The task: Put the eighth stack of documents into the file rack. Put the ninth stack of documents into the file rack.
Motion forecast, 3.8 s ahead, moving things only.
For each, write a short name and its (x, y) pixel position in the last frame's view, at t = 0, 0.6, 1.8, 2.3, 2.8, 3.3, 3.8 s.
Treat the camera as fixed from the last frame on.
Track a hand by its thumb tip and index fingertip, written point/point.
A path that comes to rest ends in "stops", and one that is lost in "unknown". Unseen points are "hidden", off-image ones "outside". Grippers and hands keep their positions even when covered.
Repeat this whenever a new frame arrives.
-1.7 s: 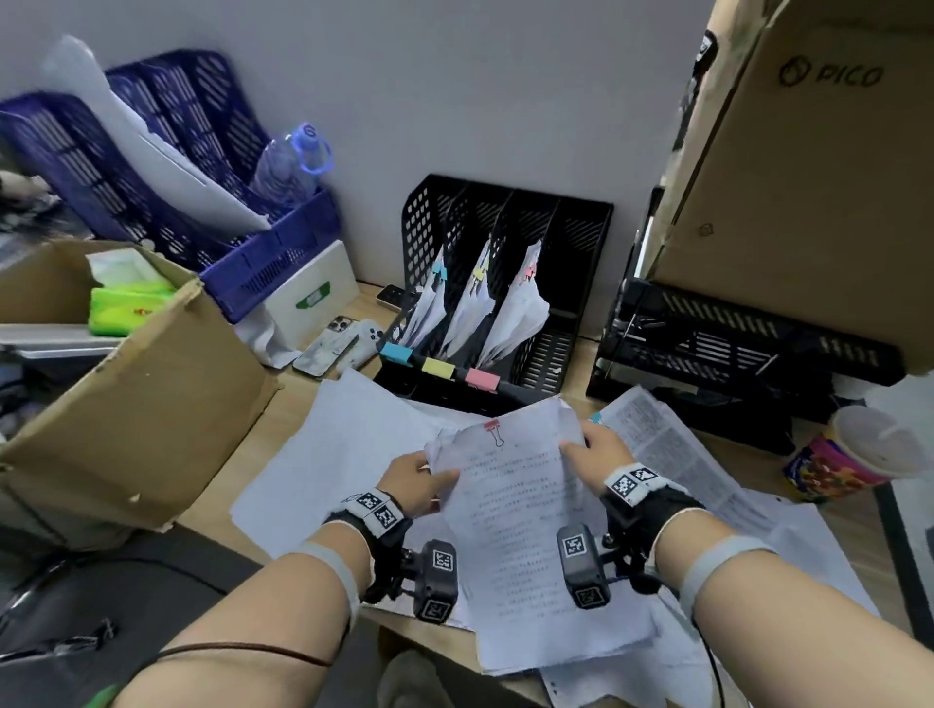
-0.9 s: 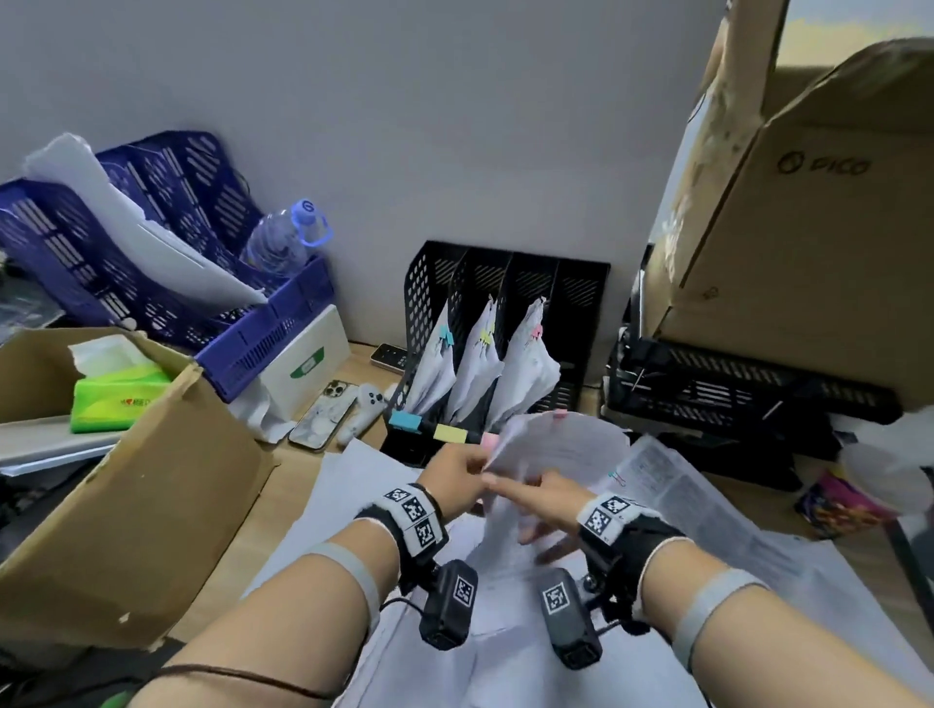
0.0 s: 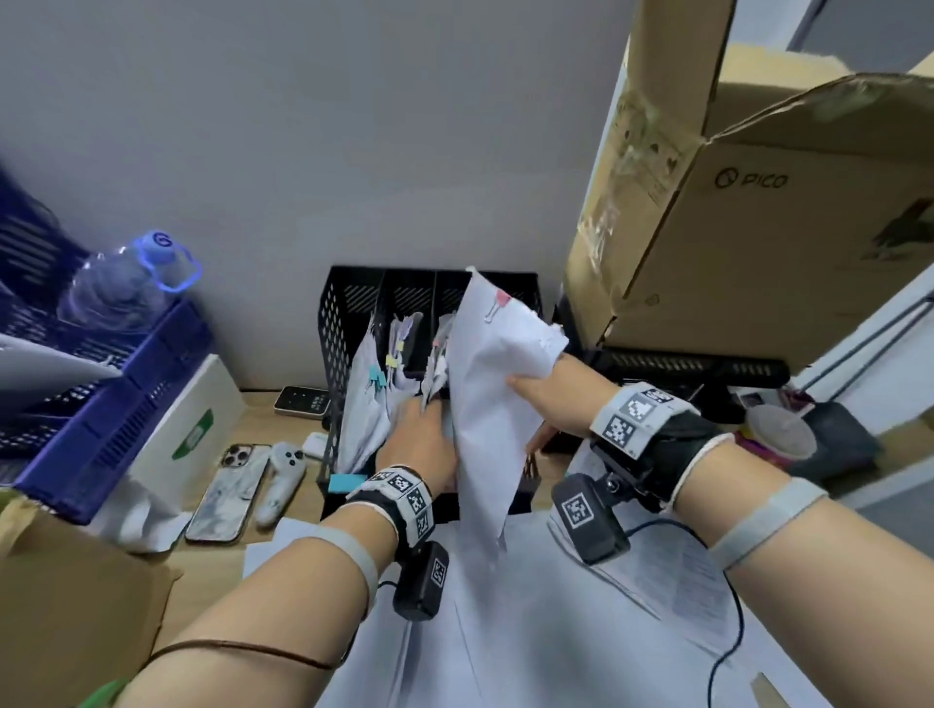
document stack with pink clip: (493, 394) (477, 349) (475, 393) stops
document stack with blue clip: (674, 569) (674, 569) (662, 513) (641, 583) (557, 638) (489, 593) (462, 467)
left hand: (447, 431)/(444, 407) (436, 436)/(441, 393) (580, 533)/(578, 530) (527, 557)/(544, 556) (447, 605)/(440, 606) (418, 563)/(418, 562) (393, 464)/(405, 444)
right hand: (508, 374)/(518, 375) (461, 377)/(476, 365) (651, 591)/(633, 569) (623, 516)/(616, 474) (552, 534)/(546, 538) (457, 643)/(482, 571) (460, 494)/(459, 487)

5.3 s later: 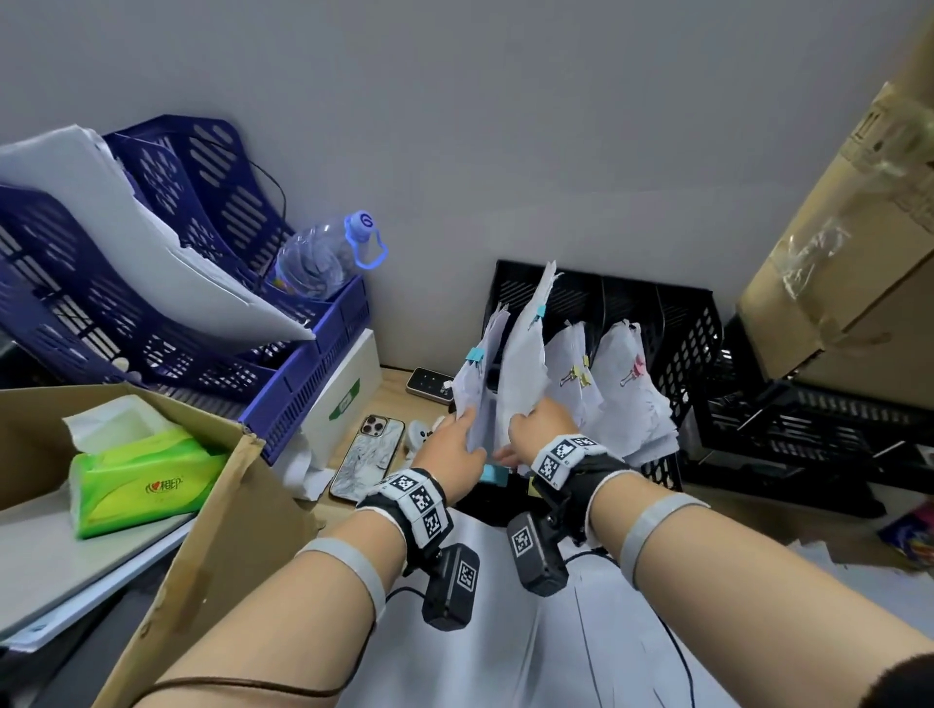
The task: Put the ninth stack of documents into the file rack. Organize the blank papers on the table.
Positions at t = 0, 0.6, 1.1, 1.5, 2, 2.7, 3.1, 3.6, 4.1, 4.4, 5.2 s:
document stack with blue clip: (522, 365) (518, 415) stops
stack of blank white papers: (547, 635) (547, 635) (448, 651) (532, 604) (756, 684) (735, 689) (774, 655) (868, 591) (880, 627) (828, 693) outside
left hand: (480, 446)/(472, 402) (437, 504)/(446, 488) (404, 606)/(398, 597) (510, 585)/(506, 567) (748, 683)/(710, 616) (767, 694)/(726, 616) (823, 649)/(767, 611) (933, 589)/(922, 561) (909, 584)/(916, 571) (866, 618)/(869, 606) (809, 646)/(823, 608)
right hand: (514, 429)/(509, 420) (519, 527)/(517, 544) (512, 656)/(514, 658) (621, 634)/(610, 625) outside outside outside outside outside outside outside

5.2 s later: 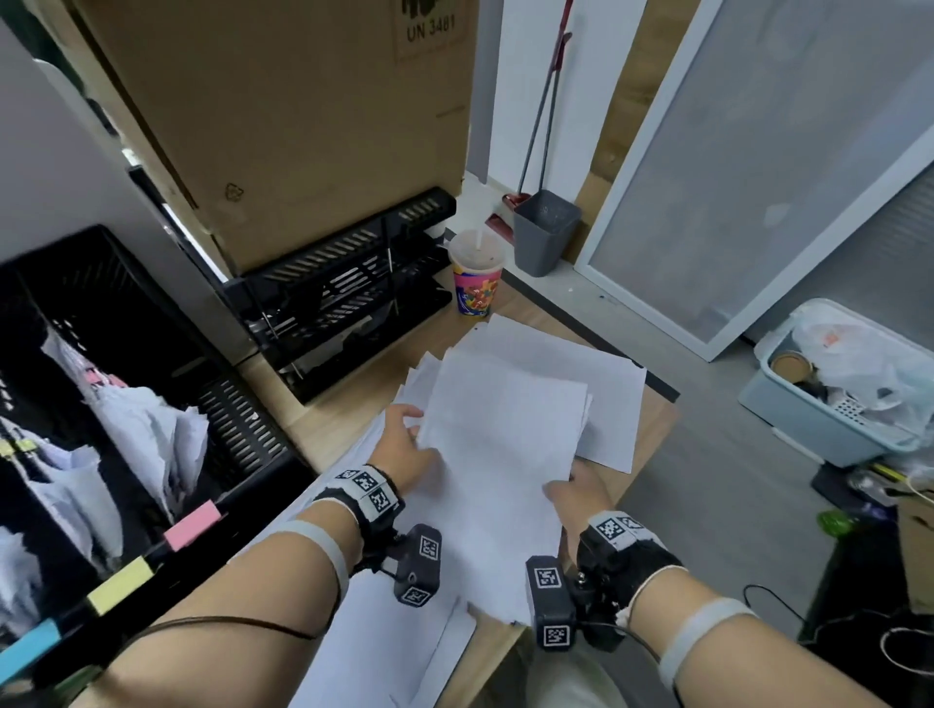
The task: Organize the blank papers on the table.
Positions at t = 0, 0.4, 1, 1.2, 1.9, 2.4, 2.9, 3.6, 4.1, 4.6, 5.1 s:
stack of blank white papers: (499, 467) (516, 388) (566, 392) (559, 393) (447, 462) (429, 457) (377, 385) (418, 345) (425, 313) (483, 356) (489, 357)
left hand: (434, 456)/(425, 421) (467, 397)/(464, 380) (525, 418)/(519, 433) (521, 410)/(512, 407) (383, 476)/(340, 443) (363, 453)/(369, 440) (289, 415)/(298, 430) (369, 391)/(323, 351) (357, 325)/(351, 317) (420, 354)/(408, 337) (458, 356)/(405, 317)
right hand: (550, 492)/(537, 475) (567, 427)/(562, 416) (601, 355)/(592, 353) (595, 365)/(587, 339) (507, 488)/(509, 487) (488, 506)/(481, 497) (434, 455)/(448, 435) (480, 357)/(483, 327) (515, 308)/(529, 278) (531, 368)/(530, 350) (542, 284)/(566, 275)

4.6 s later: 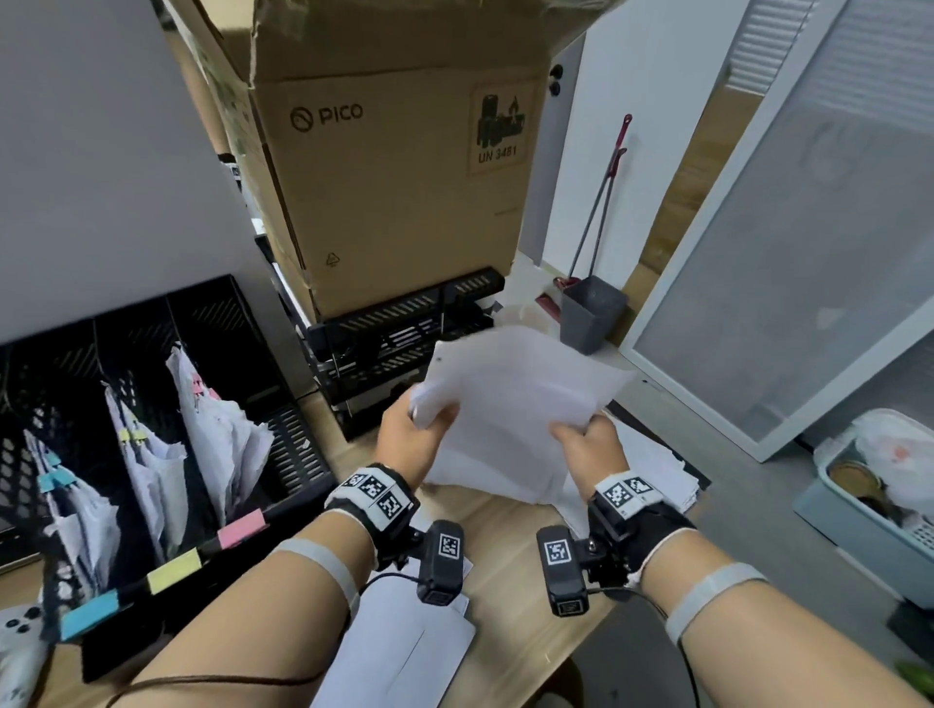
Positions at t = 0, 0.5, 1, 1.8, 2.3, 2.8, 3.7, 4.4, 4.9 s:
stack of blank white papers: (511, 412) (515, 410) (505, 401) (512, 393) (523, 369) (537, 365) (491, 372) (500, 407) (492, 402)
left hand: (456, 402)/(448, 387) (488, 407)/(448, 369) (488, 407)/(450, 375) (459, 395)/(464, 389) (432, 379)/(431, 363) (441, 331)/(432, 307) (436, 370)/(427, 344) (462, 386)/(448, 372) (447, 392)/(449, 386)
right hand: (554, 428)/(555, 412) (563, 351)/(591, 349) (574, 318)/(589, 335) (614, 305)/(607, 306) (689, 231)/(682, 221) (631, 255)/(624, 267) (550, 352)/(572, 339) (562, 405)/(556, 383) (558, 430)/(552, 429)

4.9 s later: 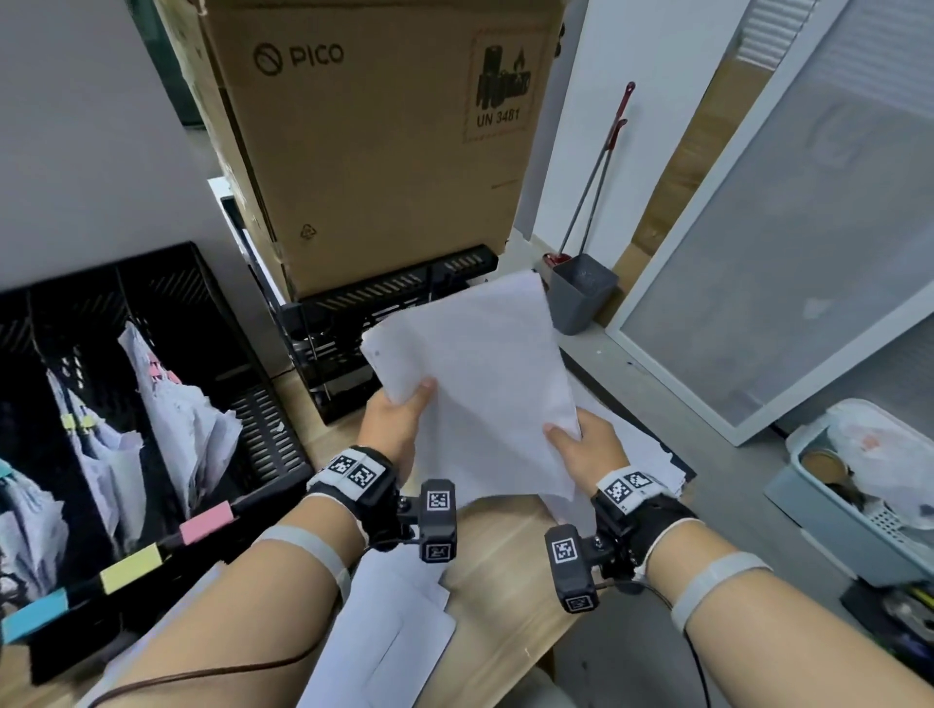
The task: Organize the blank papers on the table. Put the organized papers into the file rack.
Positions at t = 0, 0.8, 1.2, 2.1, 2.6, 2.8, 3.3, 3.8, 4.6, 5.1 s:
stack of blank white papers: (482, 394) (571, 450) (556, 433) (561, 371) (578, 454) (575, 427) (276, 695) outside (166, 527) (225, 562)
left hand: (433, 382)/(436, 375) (546, 450)/(537, 470) (530, 445)/(520, 423) (524, 381)/(514, 374) (504, 450)/(488, 439) (439, 492)/(432, 482) outside outside (34, 630)/(32, 614) (147, 624)/(125, 599)
right hand: (550, 425)/(544, 423) (618, 441)/(617, 419) (600, 429)/(595, 406) (596, 375)/(586, 366) (597, 400)/(589, 380) (522, 444)/(508, 434) (385, 549)/(397, 509) (322, 645)/(318, 606) (259, 482)/(312, 392) (299, 536)/(291, 486)

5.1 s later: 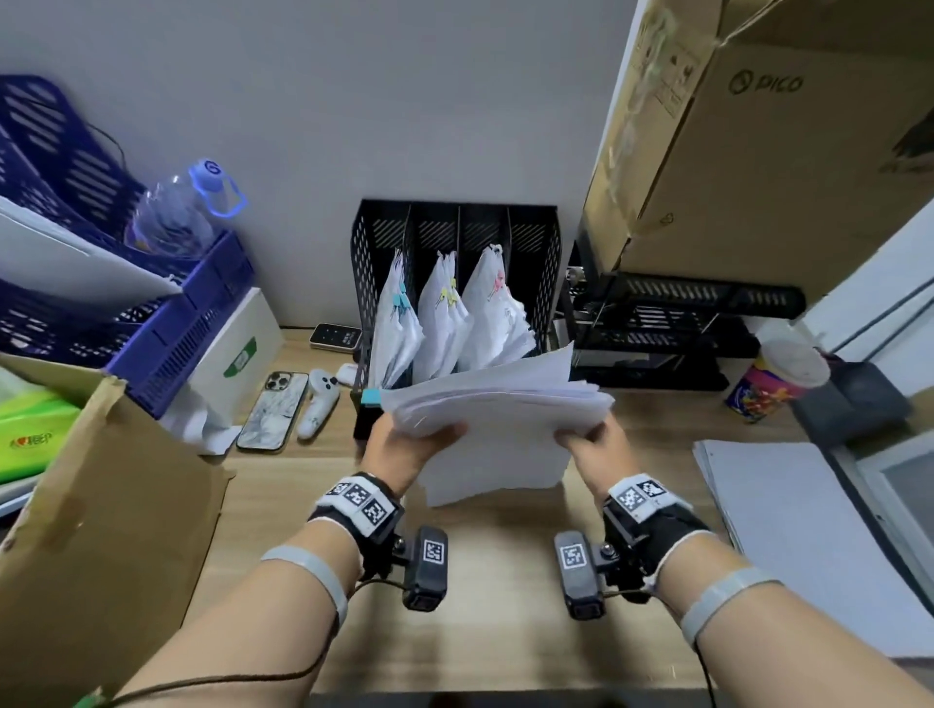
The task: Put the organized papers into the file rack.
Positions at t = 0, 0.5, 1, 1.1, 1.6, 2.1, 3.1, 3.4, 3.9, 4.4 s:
stack of blank white papers: (496, 426) (502, 443) (556, 430) (592, 461) (776, 528) (785, 541) (781, 400) (761, 453) (765, 442) (690, 377)
left hand: (465, 426)/(455, 406) (472, 435)/(455, 400) (514, 407)/(514, 395) (555, 428)/(560, 407) (747, 508)/(720, 486) (776, 507)/(705, 494) (778, 410)/(775, 383) (758, 449)/(759, 421) (734, 404)/(726, 389) (614, 368)/(599, 351)
right hand: (557, 436)/(564, 399) (563, 439)/(566, 399) (623, 456)/(614, 444) (667, 467)/(657, 456) (887, 535)/(873, 520) (872, 545)/(864, 545) (862, 425)/(858, 411) (838, 462)/(826, 451) (826, 489)/(809, 476) (758, 405)/(744, 413)

